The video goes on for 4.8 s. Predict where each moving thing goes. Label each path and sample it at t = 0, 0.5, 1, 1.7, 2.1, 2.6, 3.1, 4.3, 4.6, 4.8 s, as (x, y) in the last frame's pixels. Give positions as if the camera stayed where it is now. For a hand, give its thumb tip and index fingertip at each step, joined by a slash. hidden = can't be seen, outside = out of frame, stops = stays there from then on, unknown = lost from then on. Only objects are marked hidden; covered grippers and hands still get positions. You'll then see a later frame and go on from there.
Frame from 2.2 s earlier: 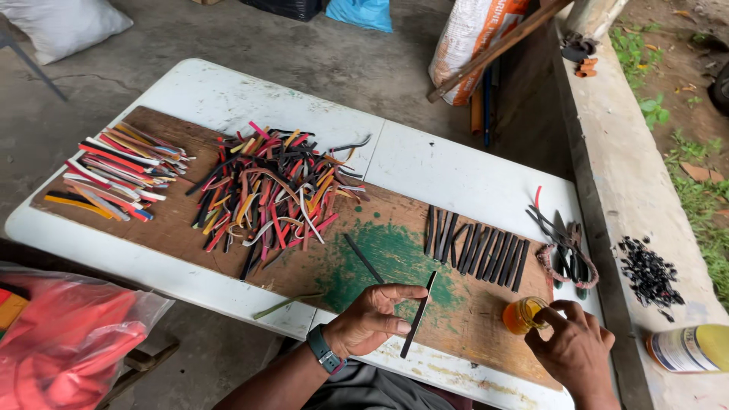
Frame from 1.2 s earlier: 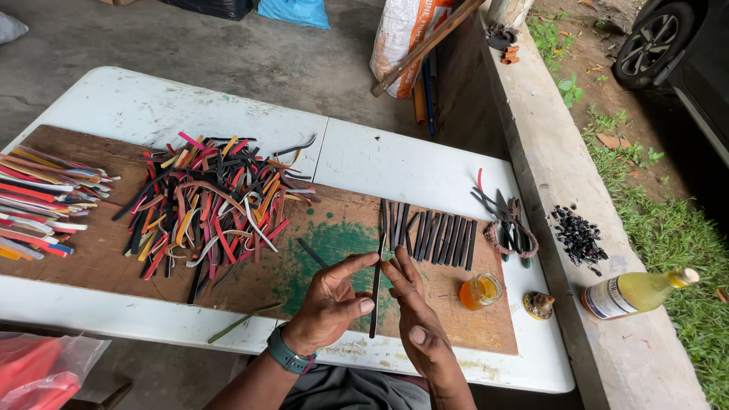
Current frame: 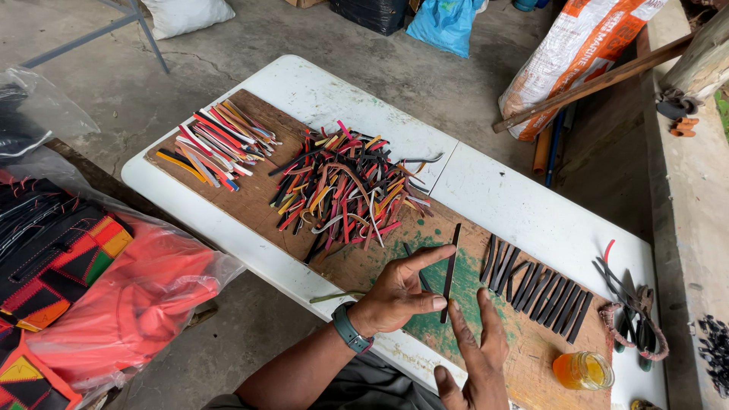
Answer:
black strip: (450, 273) (449, 270) (473, 296) (466, 293) (476, 298) (511, 314) (514, 335) (485, 283) (481, 255) (477, 252)
left hand: (442, 302)/(452, 248) (436, 300)/(450, 245) (446, 314)/(472, 266) (446, 314)/(466, 280) (449, 316)/(472, 277) (463, 334)/(489, 291) (455, 355)/(487, 309) (456, 306)/(471, 261) (462, 272)/(475, 241) (454, 265)/(469, 240)
right hand: (438, 362)/(454, 306) (442, 365)/(450, 323) (439, 381)/(453, 341) (575, 390)/(593, 375) (563, 379)/(593, 361) outside/(462, 355) (482, 376)/(496, 329) (504, 403)/(507, 359) outside/(520, 381) outside/(530, 387)

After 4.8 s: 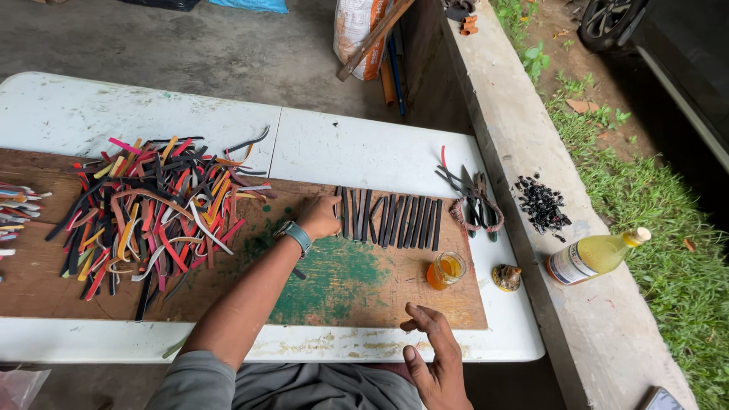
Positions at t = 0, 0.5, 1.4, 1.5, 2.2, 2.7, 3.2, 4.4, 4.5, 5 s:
black strip: (297, 272) (297, 272) (341, 264) (340, 269) (357, 307) (351, 305) (358, 309) (352, 302) (352, 299) (355, 285)
left hand: (332, 227)/(337, 198) (297, 233)/(302, 226) (337, 268)/(340, 250) (339, 271)/(343, 250) (351, 307)/(371, 269) (345, 308)/(361, 269) (347, 315)/(367, 272) (342, 304)/(359, 263) stops
right hand: (406, 344)/(410, 307) (445, 299)/(461, 266) (436, 284)/(447, 259) (440, 281)/(451, 255) (387, 332)/(388, 271) (416, 309)/(421, 282) (457, 282)/(461, 270) (363, 347)/(359, 301) (364, 351)/(361, 304) (358, 358)/(358, 294)

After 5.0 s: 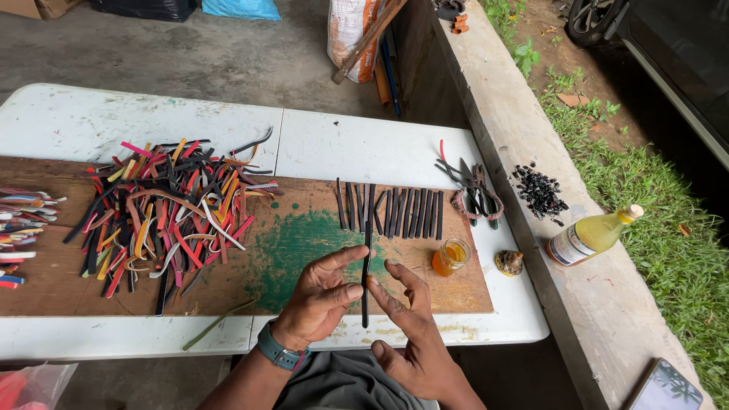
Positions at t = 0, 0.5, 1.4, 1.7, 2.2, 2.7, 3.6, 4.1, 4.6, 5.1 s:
black strip: (366, 273) (360, 261) (327, 244) (332, 208) (330, 202) stops
black strip: hidden hidden hidden hidden hidden hidden (286, 272) (292, 276) (292, 276) (286, 229)
white strip: (218, 227) (218, 227) (218, 227) (218, 227) (218, 227) (218, 227) (288, 255) (289, 262) (292, 263) (292, 254)
bent dark brown strip: hidden hidden hidden hidden hidden hidden hidden (306, 255) (304, 255) (295, 234)
left hand: (356, 292)/(364, 252) (353, 287)/(358, 230) (327, 244)/(322, 222) (332, 203)/(327, 198) (321, 188)/(314, 179) (206, 174)/(201, 172) (299, 245)/(306, 207) (278, 250)/(283, 250) (283, 256)/(282, 258) (271, 234)/(266, 223)
right hand: (373, 344)/(369, 282) (371, 349)/(366, 305) (413, 338)/(415, 304) (420, 330)/(426, 297) (428, 326)/(437, 297) (434, 309)/(449, 280) (414, 315)/(425, 286) (457, 275)/(464, 247) (447, 276)/(454, 253) (450, 279)/(456, 258)

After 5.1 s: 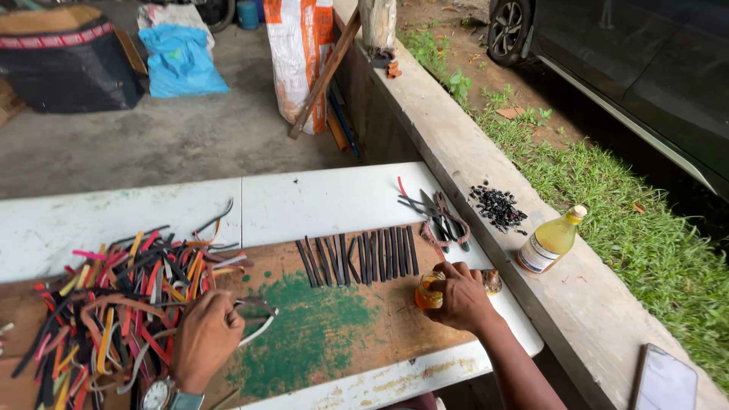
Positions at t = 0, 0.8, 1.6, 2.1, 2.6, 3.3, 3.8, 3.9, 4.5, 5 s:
black strip: (249, 302) (286, 332) (325, 365) (331, 363) (330, 362) (330, 346) (314, 340) (317, 337) (328, 330) (321, 314)
white strip: (259, 329) hidden (218, 347) stops
bent dark brown strip: (260, 305) (239, 291) stops
left hand: (233, 311)/(226, 302) (276, 329)/(274, 301) (318, 353)/(325, 311) (323, 351)/(331, 309) (323, 353)/(329, 311) (322, 349)/(324, 303) (308, 352)/(306, 311) (312, 353)/(311, 309) (326, 350)/(320, 301) (322, 343)/(314, 285)
right hand: (426, 313)/(428, 289) (400, 337)/(390, 298) (359, 377)/(344, 314) (354, 397)/(342, 338) (353, 386)/(345, 324) (344, 394)/(332, 341) (419, 302)/(419, 283) (424, 298)/(424, 282) (395, 393)/(349, 326) outside/(334, 340)

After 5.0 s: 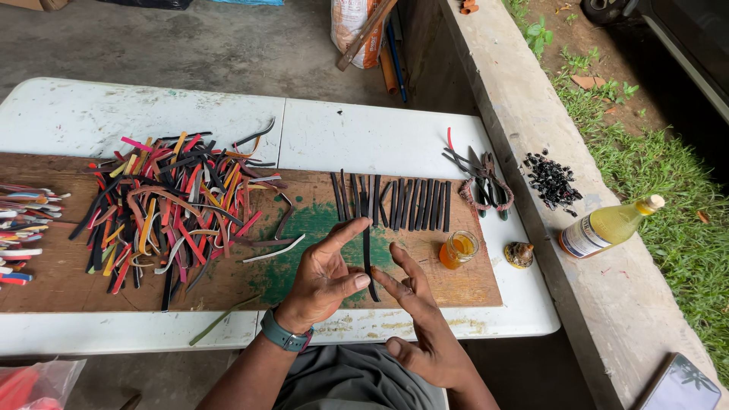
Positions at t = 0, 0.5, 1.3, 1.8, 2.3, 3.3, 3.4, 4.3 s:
black strip: (367, 251) (362, 246) (356, 278) (354, 282) (352, 286) (321, 249) (325, 248) (330, 195)
left hand: (364, 277)/(365, 221) (355, 285)/(362, 215) (343, 313)/(366, 234) (343, 320)/(368, 239) (337, 318)/(366, 242) (320, 239)/(318, 221) (327, 238)/(326, 221) (328, 182)/(323, 180)
right hand: (387, 347)/(375, 278) (377, 345)/(378, 293) (369, 329)/(366, 277) (381, 301)/(379, 253) (378, 328)/(364, 285) (427, 311)/(435, 264) (436, 313)/(447, 267) (454, 315)/(471, 283)

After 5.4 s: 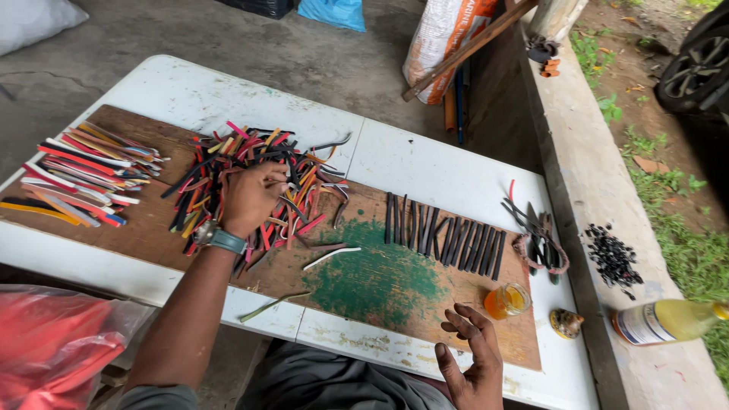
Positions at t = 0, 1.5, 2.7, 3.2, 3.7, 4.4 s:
black strip: (277, 182) (350, 240) (393, 286) (412, 324) (407, 322) (412, 311)
left hand: (285, 185)/(285, 168) (358, 245)/(364, 232) (392, 277)/(402, 253) (413, 314)/(430, 286) (411, 312)/(428, 285) (406, 314)/(425, 281)
right hand: (438, 342)/(449, 315) (500, 322)/(515, 300) (501, 339)/(510, 305) (455, 345)/(467, 291) (453, 334)/(467, 288) (516, 316)/(520, 305)

